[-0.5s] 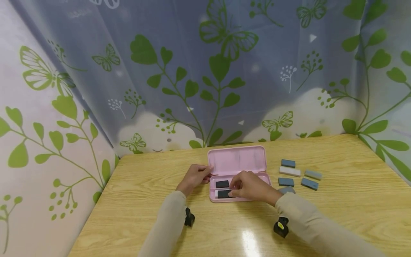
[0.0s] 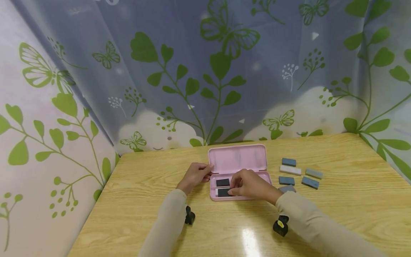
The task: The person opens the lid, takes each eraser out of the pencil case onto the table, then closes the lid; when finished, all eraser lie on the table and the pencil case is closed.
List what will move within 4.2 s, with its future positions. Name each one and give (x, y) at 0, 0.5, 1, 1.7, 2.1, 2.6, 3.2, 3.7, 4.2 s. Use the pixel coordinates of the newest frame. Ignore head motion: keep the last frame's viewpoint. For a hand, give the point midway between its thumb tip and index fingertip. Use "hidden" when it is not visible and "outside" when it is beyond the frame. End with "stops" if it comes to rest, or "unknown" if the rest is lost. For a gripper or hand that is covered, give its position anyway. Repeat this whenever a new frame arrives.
black eraser: (225, 192) (225, 192) (245, 184) (297, 184) (309, 193) (317, 196) stops
right hand: (230, 189) (228, 187) (247, 179) (296, 178) (308, 186) (315, 188) (308, 184) (271, 179) (243, 185)

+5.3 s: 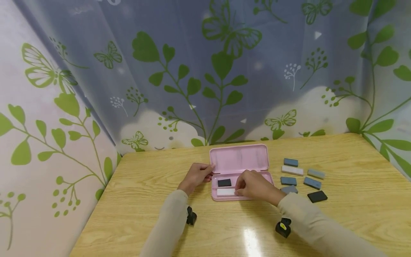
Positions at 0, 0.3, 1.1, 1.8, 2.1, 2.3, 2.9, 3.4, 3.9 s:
white eraser: (226, 192) (226, 192) (226, 193) (235, 190) (251, 186) (265, 187) (294, 201) stops
right hand: (234, 189) (234, 189) (233, 190) (241, 183) (257, 181) (269, 181) (298, 193) (299, 193) (264, 183)

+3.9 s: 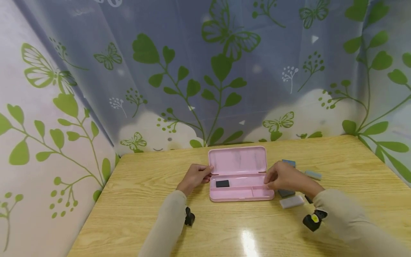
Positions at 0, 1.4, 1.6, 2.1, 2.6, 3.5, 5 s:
black eraser: (222, 183) (222, 183) (222, 184) (229, 180) (263, 167) (306, 164) (308, 164)
right hand: (263, 184) (226, 180) (226, 180) (234, 176) (266, 165) (306, 162) (263, 162)

